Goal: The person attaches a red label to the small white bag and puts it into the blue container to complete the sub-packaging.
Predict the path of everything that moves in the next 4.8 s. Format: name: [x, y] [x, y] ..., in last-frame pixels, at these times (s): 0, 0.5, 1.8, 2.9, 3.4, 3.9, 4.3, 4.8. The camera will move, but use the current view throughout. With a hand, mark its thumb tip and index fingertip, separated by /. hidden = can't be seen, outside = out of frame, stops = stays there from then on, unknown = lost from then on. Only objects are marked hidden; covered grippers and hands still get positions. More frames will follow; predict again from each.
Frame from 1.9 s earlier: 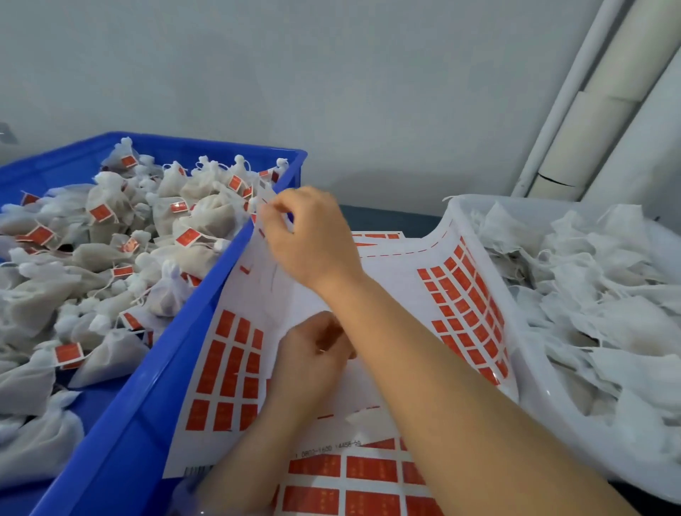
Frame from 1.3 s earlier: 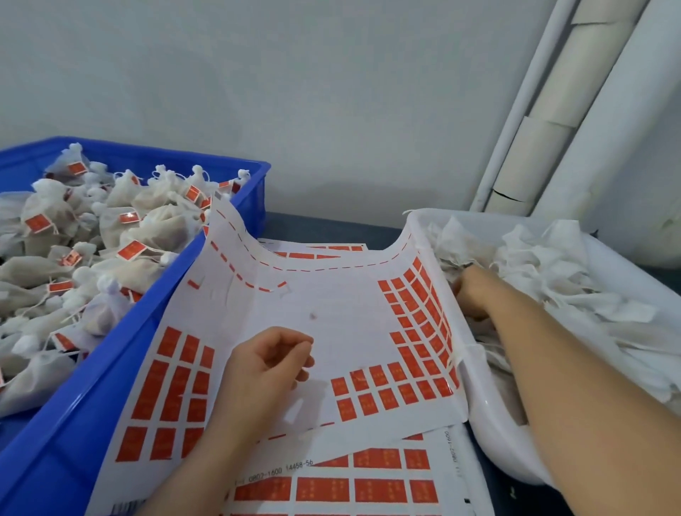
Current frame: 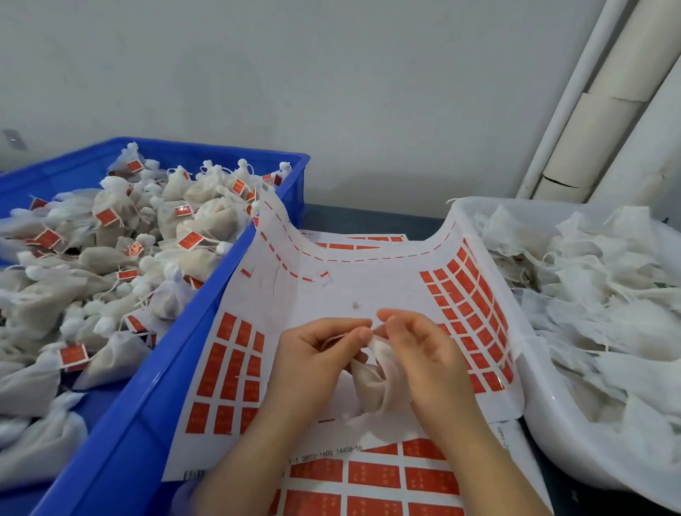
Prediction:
white small drawstring bag: [377, 381] [378, 379] [367, 374] [379, 384] [371, 369] [371, 367] [369, 373] [389, 392]
left hand: [365, 329]/[378, 319] [358, 324]/[353, 307] [384, 345]/[390, 332] [380, 365]/[388, 343] [363, 353]/[376, 356] [388, 354]/[375, 355] [350, 338]/[373, 348] [393, 367]/[389, 368]
right hand: [384, 315]/[374, 307] [366, 338]/[366, 337] [406, 322]/[395, 319] [383, 340]/[373, 358] [380, 342]/[369, 344] [354, 358]/[343, 348] [382, 346]/[367, 348] [391, 342]/[371, 337]

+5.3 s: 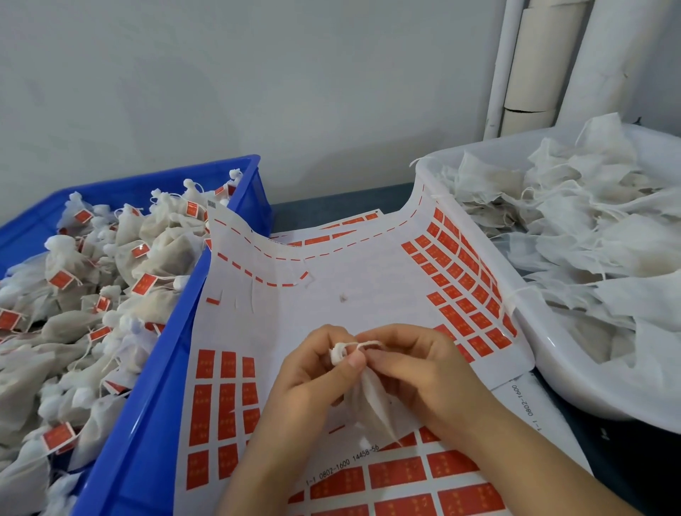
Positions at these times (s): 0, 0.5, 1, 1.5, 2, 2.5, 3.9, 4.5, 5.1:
white small drawstring bag: [369, 396] [372, 398] [373, 394] [376, 395] [381, 402] [376, 395] [385, 397] [380, 395] [386, 390]
left hand: [362, 352]/[370, 360] [363, 353]/[373, 364] [351, 349]/[366, 363] [355, 351]/[372, 351] [372, 359]/[385, 376] [353, 348]/[370, 360] [403, 386]/[379, 334] [362, 373]/[367, 339] [373, 371]/[384, 350]
right hand: [361, 353]/[341, 344] [364, 360]/[360, 324] [353, 360]/[372, 332] [365, 357]/[382, 329] [359, 352]/[372, 346] [355, 350]/[349, 344] [372, 327]/[367, 317] [367, 334]/[356, 319] [369, 333]/[359, 315]

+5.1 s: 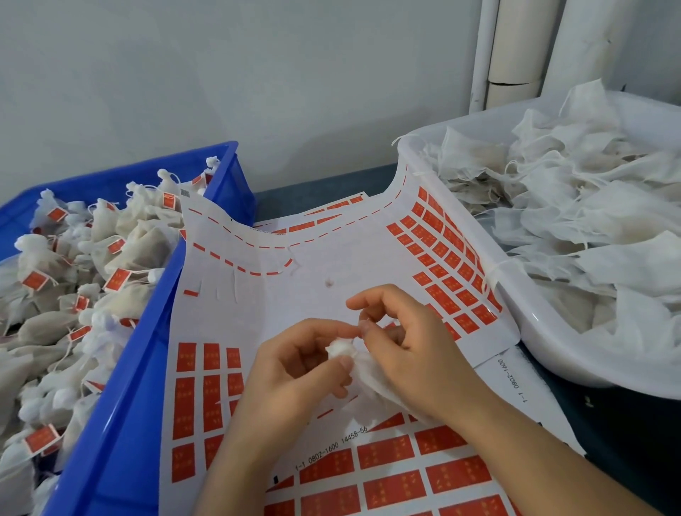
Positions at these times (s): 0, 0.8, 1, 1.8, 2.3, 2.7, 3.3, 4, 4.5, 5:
white small drawstring bag: [369, 375] [359, 390] [361, 388] [362, 360] [364, 375] [357, 352] [360, 358] [355, 383] [355, 384] [277, 360]
left hand: [356, 356]/[366, 335] [338, 348]/[350, 362] [341, 348]/[351, 365] [384, 342]/[382, 315] [354, 348]/[367, 368] [356, 332]/[348, 332] [333, 377]/[334, 377] [354, 345]/[354, 345] [343, 348]/[347, 364] [237, 318]/[246, 335]
right hand: [352, 318]/[340, 301] [356, 313]/[362, 303] [364, 307]/[372, 296] [378, 301]/[388, 293] [386, 292]/[405, 284] [311, 387]/[328, 291] [341, 359]/[315, 326] [341, 338]/[326, 331] [362, 319]/[350, 330] [341, 347]/[334, 331]

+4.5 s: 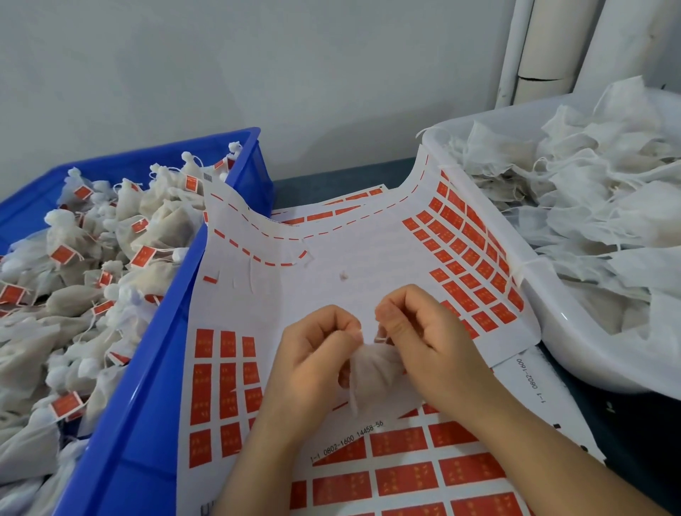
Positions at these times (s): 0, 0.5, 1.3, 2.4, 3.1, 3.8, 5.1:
white small drawstring bag: [373, 372] [296, 344] [286, 335] [286, 326] [296, 331] stops
white label sheet with red labels: [344, 297] [358, 290] [353, 277] [361, 282] stops
left hand: [362, 336]/[366, 353] [259, 300]/[269, 317] [254, 306]/[257, 323] [256, 303]/[254, 321] [265, 302]/[267, 315] stops
right hand: [384, 309]/[370, 319] [357, 337]/[350, 321] [315, 327]/[307, 315] [315, 339]/[310, 329] [314, 344]/[313, 329] [323, 337]/[316, 332] [336, 327]/[322, 313]

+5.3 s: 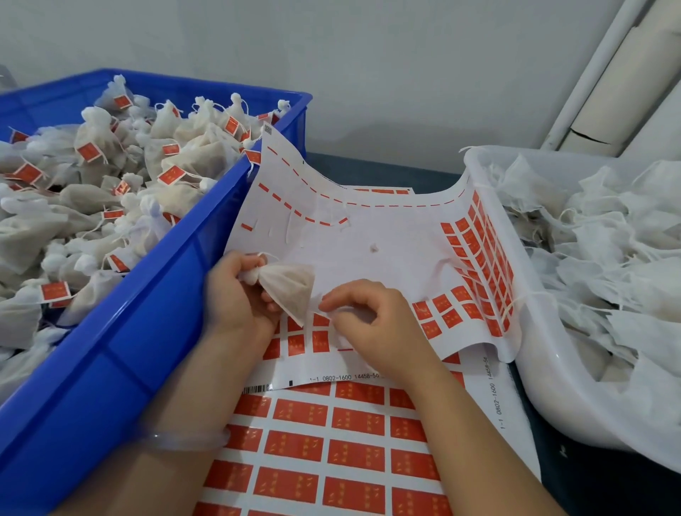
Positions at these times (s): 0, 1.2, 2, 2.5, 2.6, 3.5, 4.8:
white small drawstring bag: [287, 287] [287, 288] [288, 289] [256, 280] [264, 291] [286, 311] [283, 309]
red label: [320, 331] [329, 322] [321, 335] [321, 330] [325, 326] [336, 318] [338, 320]
left hand: [263, 257]/[259, 267] [265, 260]/[260, 276] [267, 262]/[263, 267] [281, 244]/[279, 257] [291, 269]/[299, 270] [325, 311]/[329, 310] [327, 321]/[327, 299]
right hand: [323, 308]/[314, 302] [338, 289]/[336, 290] [340, 305]/[322, 325] [321, 311]/[325, 312] [333, 300]/[329, 300] [330, 309]/[342, 298] [335, 303]/[333, 281]

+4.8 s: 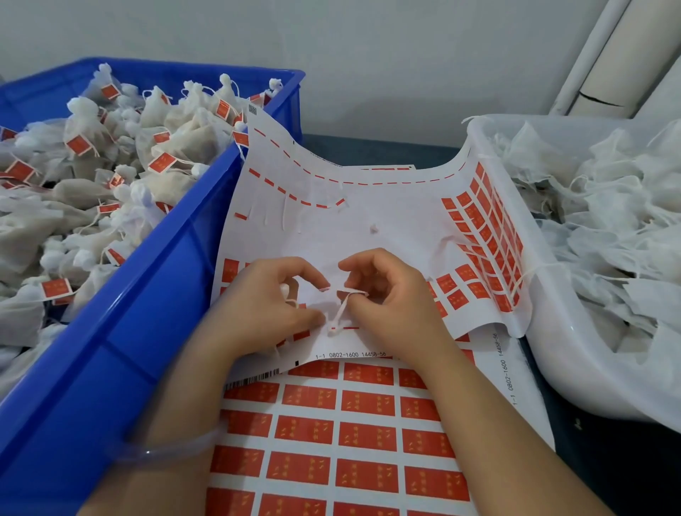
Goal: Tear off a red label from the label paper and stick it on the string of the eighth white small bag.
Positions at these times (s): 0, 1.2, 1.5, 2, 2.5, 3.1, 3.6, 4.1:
white small drawstring bag: [286, 295] [265, 297] [261, 295] [262, 299] [269, 299] [292, 315] [323, 304] [333, 309]
red label: [343, 303] [293, 242] [289, 230] [290, 230] [296, 230] [352, 264] [404, 233] [401, 259]
left hand: [332, 305]/[330, 282] [278, 239]/[275, 248] [275, 227]/[272, 232] [277, 227]/[274, 234] [281, 227]/[281, 234] [336, 253]/[340, 256] [322, 249]/[342, 228] [353, 264]/[356, 253]
right hand: [339, 286]/[335, 264] [375, 243]/[370, 231] [296, 308]/[300, 261] [298, 317]/[301, 256] [318, 291]/[307, 271] [361, 248]/[363, 245] [410, 231]/[409, 221] [400, 237]/[394, 248]

